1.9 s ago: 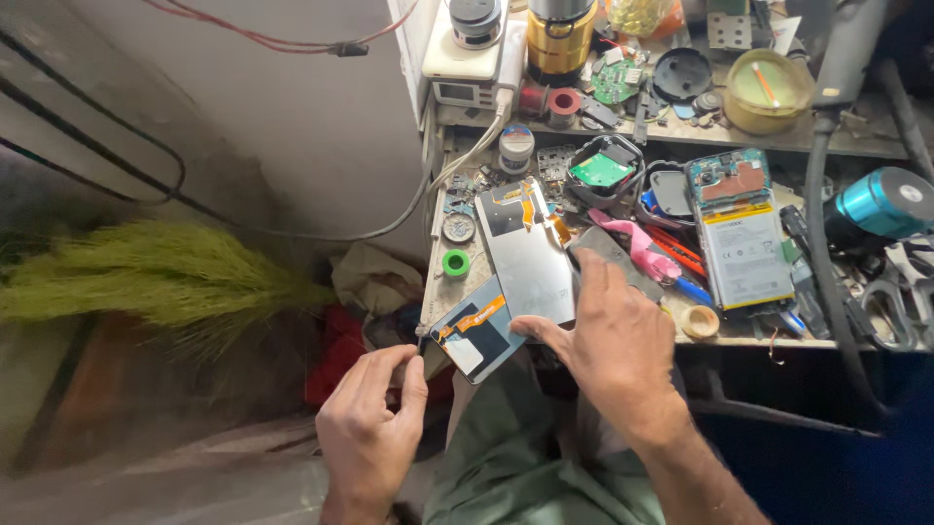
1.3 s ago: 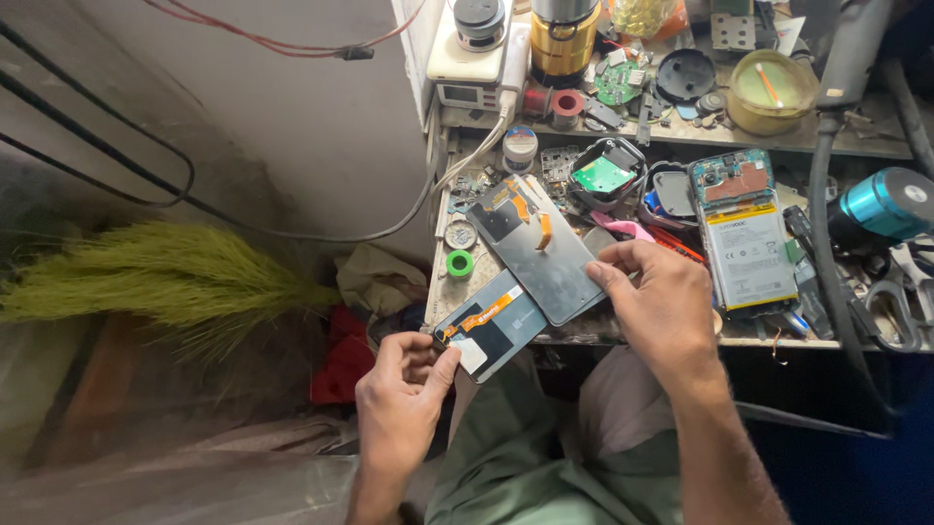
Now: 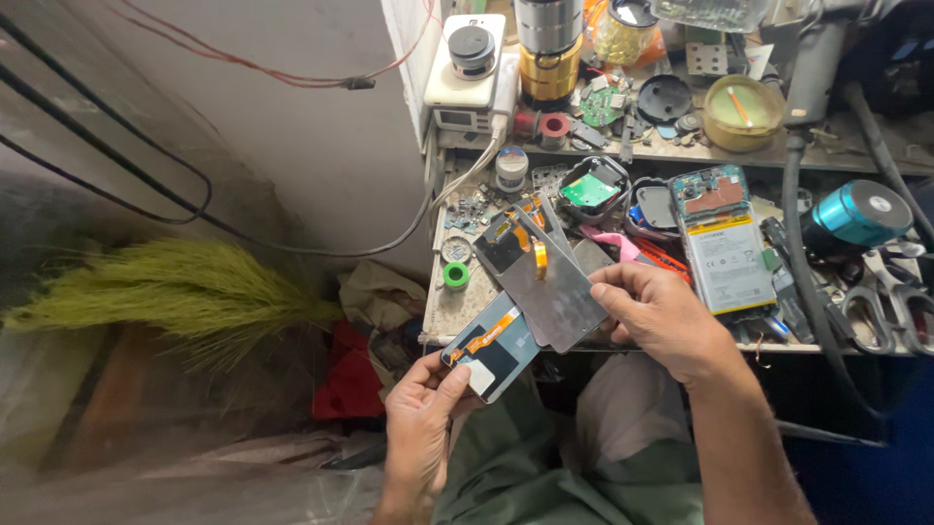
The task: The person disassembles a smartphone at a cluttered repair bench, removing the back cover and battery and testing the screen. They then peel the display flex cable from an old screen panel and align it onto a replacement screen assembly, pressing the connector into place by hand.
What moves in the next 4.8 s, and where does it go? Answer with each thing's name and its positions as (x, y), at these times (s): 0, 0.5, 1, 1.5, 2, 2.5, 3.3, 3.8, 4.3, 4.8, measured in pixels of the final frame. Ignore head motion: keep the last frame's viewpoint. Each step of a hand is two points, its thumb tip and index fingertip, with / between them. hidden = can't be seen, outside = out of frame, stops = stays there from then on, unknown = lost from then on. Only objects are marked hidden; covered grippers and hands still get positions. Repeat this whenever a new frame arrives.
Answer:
grey display panel with long orange flex cable: (562, 258) (557, 258) (621, 236) (613, 417) (533, 292) stops
opened smartphone body: (722, 244) (722, 244) (722, 244) (722, 244) (722, 241) (781, 225) (569, 416) (495, 410) (424, 451) (427, 465)
phone battery with yellow edges: (730, 264) (730, 264) (730, 264) (730, 264) (728, 259) (785, 256) (581, 443) (685, 374) (742, 235) (740, 237)
left hand: (461, 368)/(465, 353) (454, 372)/(448, 352) (450, 381)/(436, 359) (535, 407)/(546, 380) (513, 336)/(478, 280) (519, 331)/(482, 282) (508, 397)/(609, 385) (446, 417)/(519, 352) (391, 442)/(425, 406) (419, 459)/(417, 419)
right hand: (598, 292)/(588, 287) (587, 288)/(578, 266) (694, 245)/(679, 239) (706, 380)/(668, 374) (678, 292)/(751, 234) (722, 291)/(799, 233) (602, 435)/(619, 419) (745, 362)/(752, 367) (743, 255)/(777, 237) (555, 284)/(579, 288)

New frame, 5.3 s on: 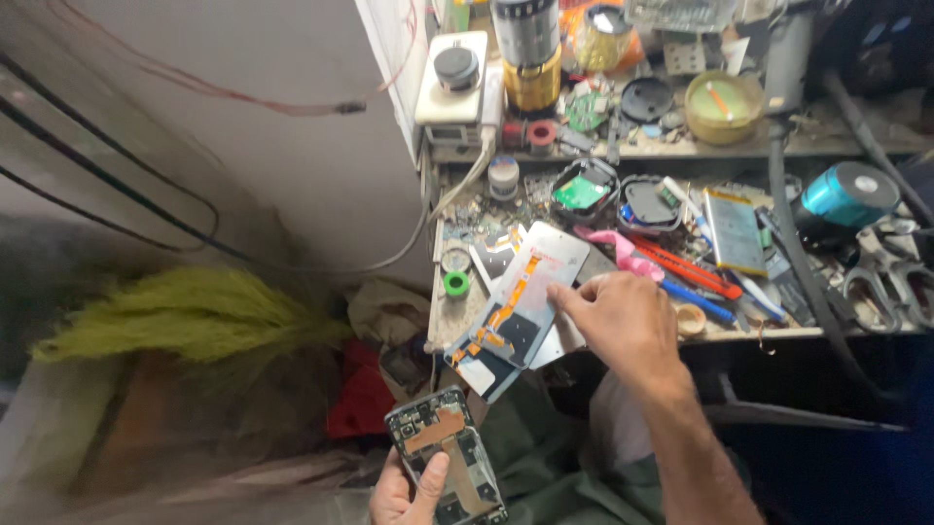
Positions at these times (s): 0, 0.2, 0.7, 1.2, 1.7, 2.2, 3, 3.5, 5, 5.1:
grey display panel with long orange flex cable: (528, 292) (529, 293) (561, 268) (704, 448) (691, 364) (614, 341) (575, 387) (540, 388) (556, 425) (579, 426)
opened smartphone body: (448, 464) (450, 454) (421, 448) (441, 459) (486, 390) (499, 369) (501, 358) (532, 378) (561, 418) (585, 418)
left hand: (441, 461)/(434, 422) (441, 452)/(432, 416) (406, 439)/(391, 394) (402, 433)/(467, 347) (464, 383)/(481, 290) (490, 380)/(478, 267) (507, 394)/(488, 276) (554, 438)/(507, 302) (458, 434)/(525, 321) (497, 432)/(540, 334)
right hand: (553, 288)/(578, 301) (549, 288)/(567, 302) (606, 246)/(608, 262) (712, 389)/(677, 362) (749, 337)/(661, 308) (653, 420)/(644, 293) (605, 445)/(600, 307) (565, 450)/(565, 347) (628, 466)/(570, 441) (641, 487)/(572, 462)

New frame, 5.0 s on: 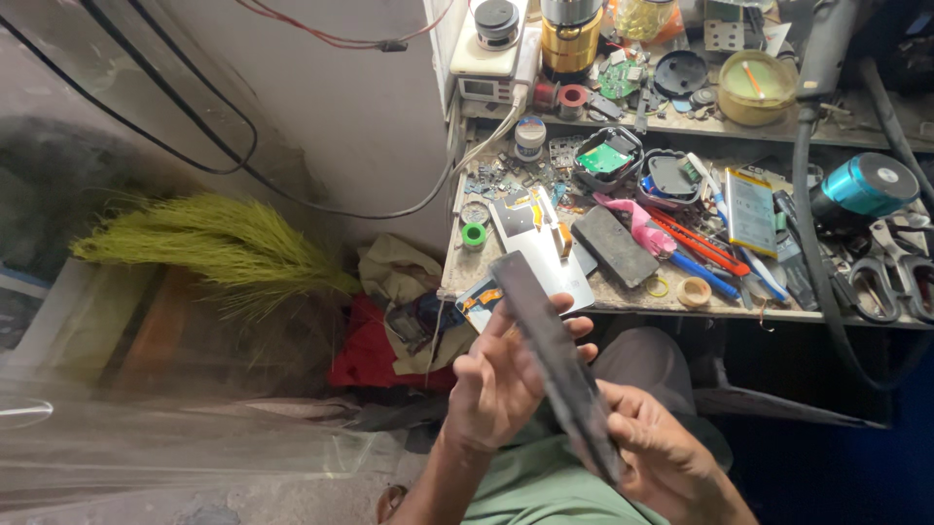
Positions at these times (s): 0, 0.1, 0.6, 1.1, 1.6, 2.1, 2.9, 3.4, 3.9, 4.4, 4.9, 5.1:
grey display panel with long orange flex cable: (558, 365) (579, 367) hidden hidden hidden hidden hidden hidden hidden hidden hidden hidden
opened smartphone body: (560, 367) (583, 369) (587, 425) (601, 402) (598, 402) (601, 403) (599, 406) (598, 407) (594, 411) (594, 413) (588, 424) (585, 438)
left hand: (463, 369)/(536, 279) (499, 373)/(548, 294) (583, 436)/(595, 340) (567, 415)/(572, 383) (581, 413)/(579, 383) (590, 416)/(587, 384) (588, 418)/(581, 390) (584, 418)/(580, 388) (583, 417)/(579, 389) (582, 422)/(583, 393) (561, 428)/(545, 362) (574, 436)/(578, 401)
right hand: (618, 421)/(565, 398) (628, 440)/(564, 417) (686, 382)/(658, 341) (650, 392)/(636, 387) (639, 395)/(626, 382) (639, 397)/(629, 380) (645, 395)/(629, 384) (634, 406)/(626, 384) (626, 406)/(620, 390) (625, 409)/(623, 395) (618, 400)/(617, 392) (606, 386)/(606, 385)

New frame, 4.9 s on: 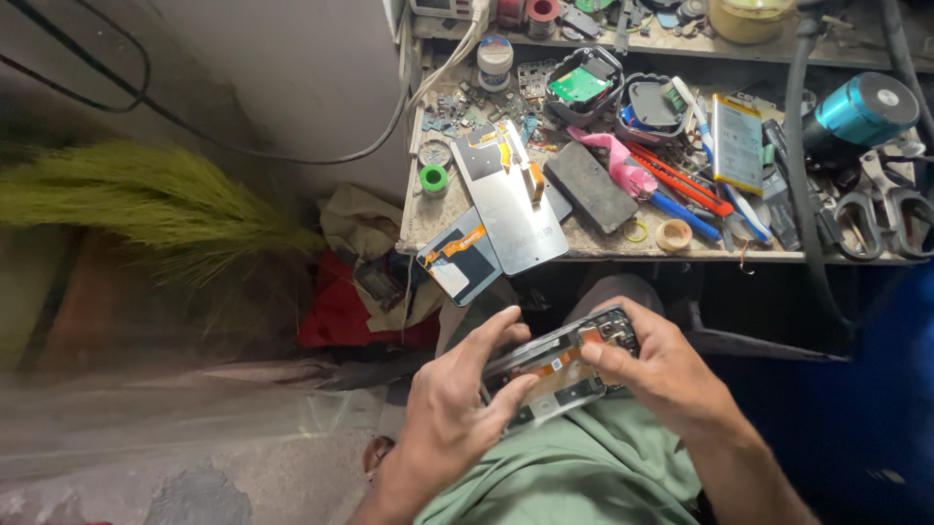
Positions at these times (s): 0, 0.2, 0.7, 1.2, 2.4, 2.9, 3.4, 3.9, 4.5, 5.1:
opened smartphone body: (559, 373) (556, 387) (567, 382) (563, 382) (542, 352) (554, 342) (562, 324) (567, 330) (567, 342) (564, 343)
phone battery with yellow edges: (737, 144) (737, 144) (737, 144) (737, 144) (737, 138) (822, 119) (598, 361) (581, 361) (577, 365) (573, 361)
left hand: (531, 380)/(514, 314) (544, 386)/(549, 351) (574, 363)/(569, 369) (574, 366)/(572, 367) (530, 328)/(530, 311) (535, 319)/(536, 300) (535, 314)/(543, 287) (546, 335)/(547, 304) (548, 351)/(552, 323) (530, 348)/(538, 316)
right hand: (590, 348)/(589, 339) (577, 335)/(578, 333) (584, 338)/(585, 334) (582, 339)/(581, 333) (694, 170)/(779, 143) (844, 99)/(841, 121) (608, 367)/(611, 329) (585, 349)/(609, 303) (589, 343)/(604, 311) (637, 386)/(615, 371)

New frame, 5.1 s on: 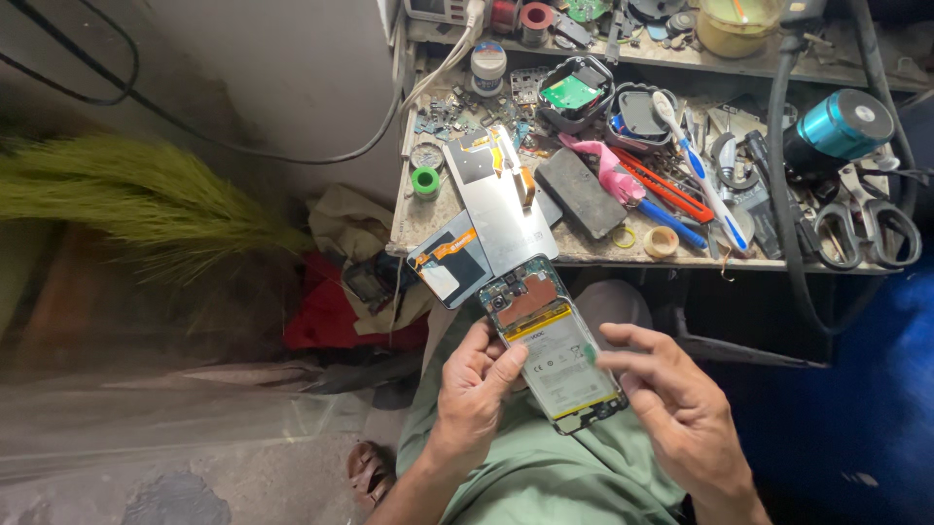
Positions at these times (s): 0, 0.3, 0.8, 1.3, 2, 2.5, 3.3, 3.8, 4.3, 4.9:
grey display panel with long orange flex cable: hidden hidden hidden hidden hidden hidden hidden hidden (543, 399) (565, 416)
opened smartphone body: (553, 346) (548, 344) (525, 355) (531, 351) (534, 356) (554, 381) (550, 379) (569, 413) (546, 399) (570, 416)
phone battery with yellow edges: (562, 363) (559, 362) (538, 378) (539, 378) (546, 379) (560, 405) (559, 399) (583, 429) hidden hidden
left hand: (520, 350)/(527, 319) (512, 354)/(519, 319) (544, 346)/(507, 318) (526, 330)/(506, 311) (545, 348)/(509, 315) (573, 368)/(549, 345) (533, 338)/(542, 331) (490, 365)/(534, 286) (533, 346)/(523, 274) (581, 359)/(546, 303)
right hand: (624, 389)/(602, 374) (607, 374)/(599, 344) (564, 400)/(565, 377) (565, 398)/(575, 353) (580, 385)/(581, 358) (580, 350)/(568, 337) (575, 361)/(556, 347) (584, 376)/(557, 377) (574, 390)/(557, 373) (593, 384)/(579, 386)

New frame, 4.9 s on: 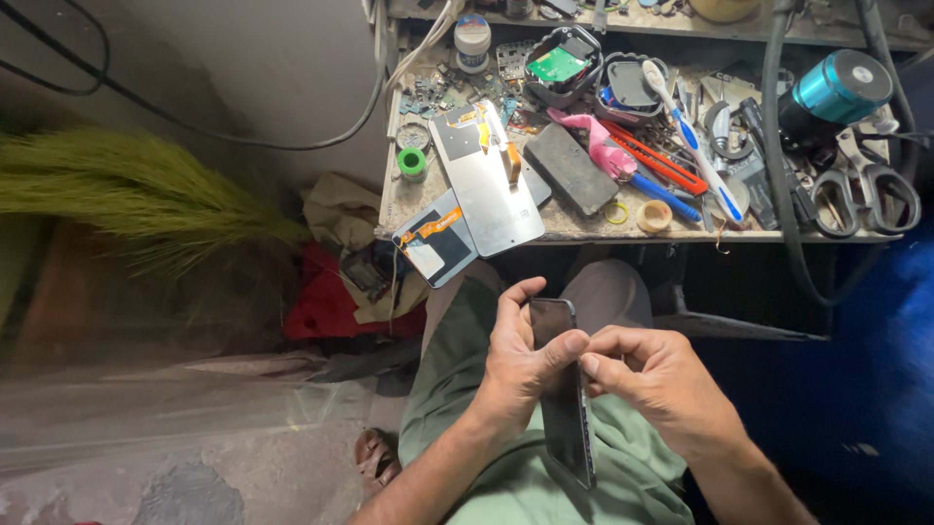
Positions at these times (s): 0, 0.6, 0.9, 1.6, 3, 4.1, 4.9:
left hand: (576, 336)/(542, 283) (574, 334)/(539, 286) (575, 333)/(538, 286) (581, 340)/(538, 288) (596, 344)/(550, 290) (603, 342)/(556, 289) (611, 338)/(563, 286)
right hand: (590, 361)/(576, 364) (589, 378)/(573, 365) (586, 383)/(570, 364) (589, 381)/(571, 363) (598, 383)/(580, 362) (605, 382)/(587, 357) (612, 378)/(592, 350)

